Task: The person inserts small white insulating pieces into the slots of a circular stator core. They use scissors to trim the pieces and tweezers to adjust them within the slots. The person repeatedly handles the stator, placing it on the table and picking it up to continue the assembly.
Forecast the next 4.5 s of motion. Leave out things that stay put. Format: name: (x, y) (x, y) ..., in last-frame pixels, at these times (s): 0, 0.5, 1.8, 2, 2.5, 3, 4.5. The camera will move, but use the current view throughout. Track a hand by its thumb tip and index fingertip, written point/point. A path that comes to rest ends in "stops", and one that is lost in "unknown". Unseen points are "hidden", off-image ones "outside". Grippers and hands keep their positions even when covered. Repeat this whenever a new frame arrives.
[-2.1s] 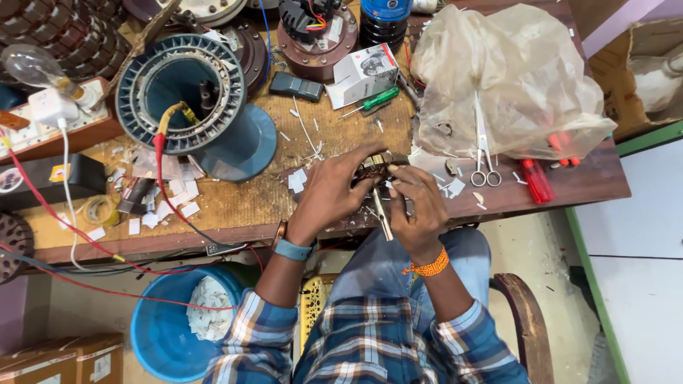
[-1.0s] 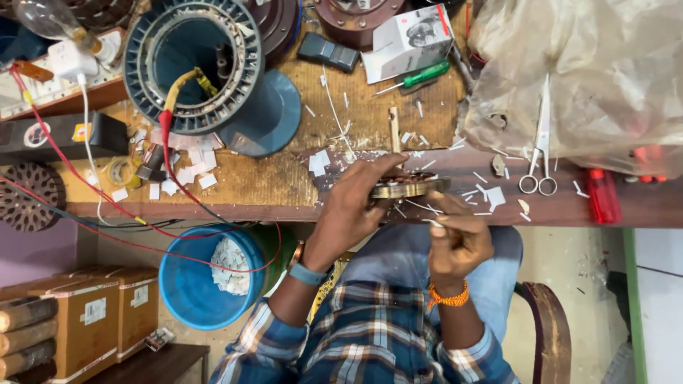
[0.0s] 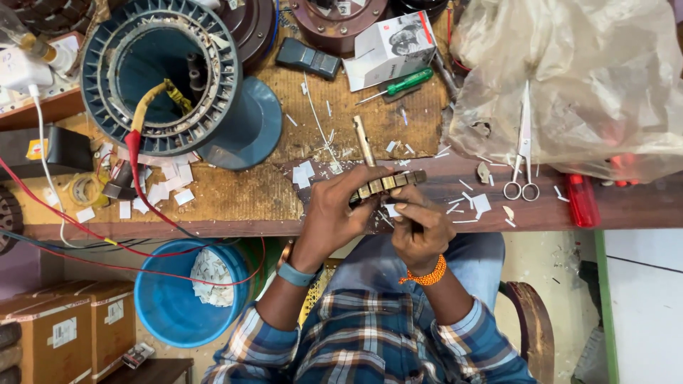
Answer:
circular stator core with shaft: (386, 186) (401, 159) (376, 155) (381, 169) (399, 162) (407, 157) (418, 141)
small white insulating paper piece: (392, 210) (400, 187) (489, 182) (464, 179) (406, 173) hidden hidden
left hand: (377, 198)/(390, 165) (397, 178)/(410, 138) (372, 167)/(371, 141) (378, 185)/(378, 164) (395, 178)/(396, 150) (406, 172)/(403, 143) (411, 157)/(413, 118)
right hand: (396, 205)/(406, 204) (400, 181)/(411, 181) (488, 180)/(496, 176) (433, 187)/(441, 181) (429, 180)/(419, 169) (441, 172)/(425, 162) (438, 171)/(421, 151)

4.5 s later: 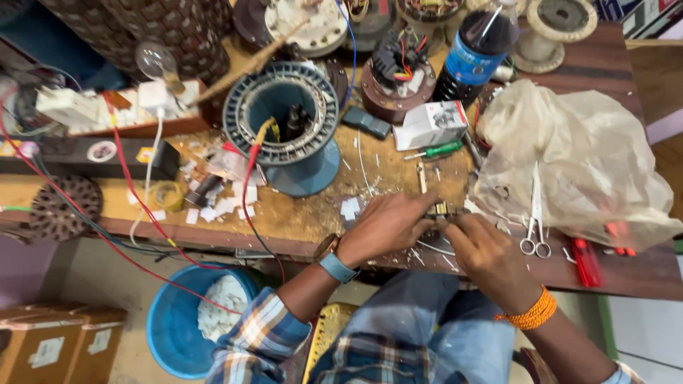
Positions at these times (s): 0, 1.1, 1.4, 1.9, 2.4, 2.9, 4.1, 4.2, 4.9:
circular stator core with shaft: (441, 212) (411, 234) (397, 239) (402, 246) (412, 251) (407, 259) (394, 258) (394, 259) (391, 266)
left hand: (434, 225)/(438, 193) (401, 250)/(422, 220) (399, 254)/(402, 220) (407, 258)/(393, 236) (418, 263)/(402, 242) (409, 272)/(398, 247) (392, 265)/(383, 241) (392, 268)/(380, 243) (383, 268)/(378, 252)
right hand: (457, 240)/(444, 221) (413, 247)/(432, 223) (403, 255)/(407, 223) (410, 258)/(413, 227) (419, 259)/(426, 225) (419, 269)/(419, 240) (405, 272)/(412, 240) (405, 272)/(413, 241) (400, 277)/(405, 249)

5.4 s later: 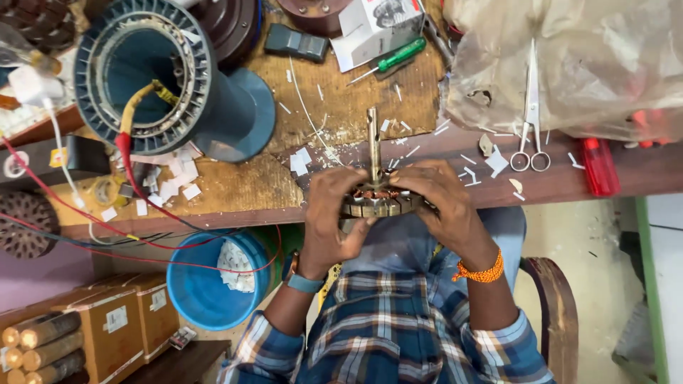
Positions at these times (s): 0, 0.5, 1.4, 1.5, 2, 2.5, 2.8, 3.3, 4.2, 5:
circular stator core with shaft: (380, 202) (409, 211) (410, 156) (410, 154) (395, 159) (395, 165) (395, 145) (362, 145) (406, 106) (406, 106)
left hand: (371, 215)/(358, 180) (405, 228)/(399, 201) (392, 177)/(399, 141) (394, 173)/(398, 139) (387, 170)/(400, 129) (382, 177)/(399, 148) (385, 158)/(395, 128) (345, 160)/(335, 114) (286, 165)/(281, 150) (293, 145)/(278, 109)
right hand: (408, 203)/(397, 178) (443, 205)/(432, 185) (426, 167)/(433, 158) (428, 166)/(429, 156) (423, 169)/(416, 169) (415, 172)/(414, 177) (411, 159)/(411, 121) (367, 159)/(363, 137) (499, 169)/(484, 160) (557, 182)/(553, 171)

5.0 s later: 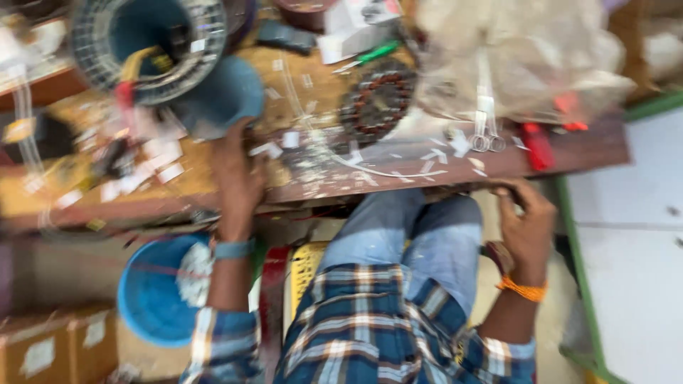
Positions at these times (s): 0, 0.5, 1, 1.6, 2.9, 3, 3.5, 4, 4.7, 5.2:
steel scissors: (485, 107) (485, 107) (499, 107) (494, 166) (472, 216) (451, 212) (380, 255) (377, 251) (450, 227) (499, 185)
small white insulating paper piece: (267, 149) (268, 150) (332, 209) (374, 224) (387, 234) (383, 225) (360, 209) (357, 209) (376, 216) (407, 208)
left hand: (263, 154)/(250, 118) (293, 160)/(283, 133) (323, 214)/(331, 201) (375, 228)/(373, 223) (384, 232)/(389, 223) (378, 225)/(382, 213) (354, 203)/(355, 202) (352, 201)/(351, 203) (370, 213)/(373, 218) (413, 214)/(409, 197)
right hand: (500, 187)/(496, 178) (477, 162)/(471, 148) (476, 142)/(500, 121) (483, 208)/(503, 172) (396, 240)/(401, 226) (395, 247)/(394, 228) (367, 309)/(350, 275) (385, 299)/(367, 282) (383, 224)/(395, 211) (422, 211)/(432, 200)

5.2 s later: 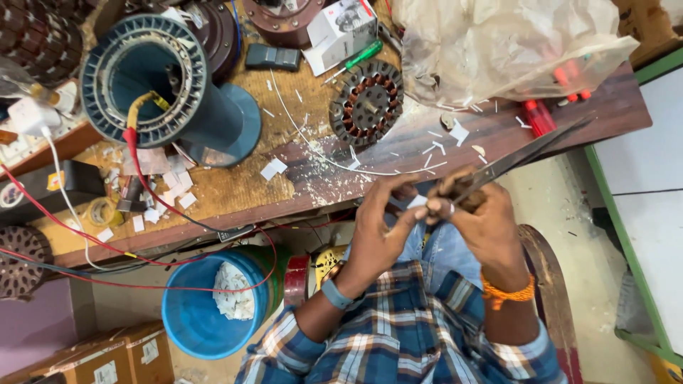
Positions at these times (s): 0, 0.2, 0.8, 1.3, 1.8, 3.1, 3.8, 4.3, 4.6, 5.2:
steel scissors: (499, 169) (505, 173) (392, 240) (392, 236) (408, 203) (487, 83) (472, 98) stops
small white insulating paper piece: (417, 203) (415, 212) (373, 204) (373, 200) (368, 179) (365, 205) (381, 201) (382, 204) (395, 207) (408, 197)
left hand: (423, 208)/(417, 191) (413, 215)/(416, 203) (366, 200)/(367, 197) (369, 193)/(370, 192) (360, 184)/(364, 180) (363, 206)/(361, 199) (375, 202)/(376, 199) (379, 203)/(381, 201) (391, 206)/(394, 204) (405, 207)/(403, 195)
right hand: (433, 203)/(443, 191) (432, 219)/(435, 200) (395, 291)/(376, 259) (405, 289)/(385, 255) (409, 257)/(401, 224) (495, 116)/(509, 87) (436, 173)/(433, 153) (392, 208)/(394, 195) (401, 211)/(407, 203) (417, 194)/(416, 191)

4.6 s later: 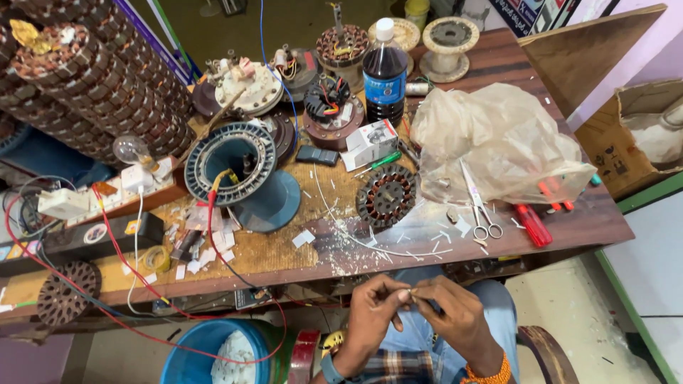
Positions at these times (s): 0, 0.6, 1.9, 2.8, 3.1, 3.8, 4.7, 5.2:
circular stator core with shaft: (386, 195) (386, 195) (386, 195) (386, 195) (386, 195) (387, 210) (411, 198) (383, 211)
small white insulating paper piece: (411, 293) (423, 285) (414, 304) (416, 334) (445, 336) (495, 295) (514, 283) (504, 292)
left hand: (407, 293)/(410, 291) (420, 293)/(418, 281) (412, 305)/(407, 305) (408, 338)/(410, 327) (417, 320)/(415, 287) (376, 216)/(369, 193) (401, 220)/(384, 182) (346, 217)/(350, 194)
right hand: (416, 298)/(422, 290) (432, 283)/(430, 280) (418, 301)/(418, 296) (422, 329)/(426, 330) (450, 334)/(450, 328) (494, 297)/(494, 292) (517, 282)/(517, 281) (507, 294)/(508, 292)

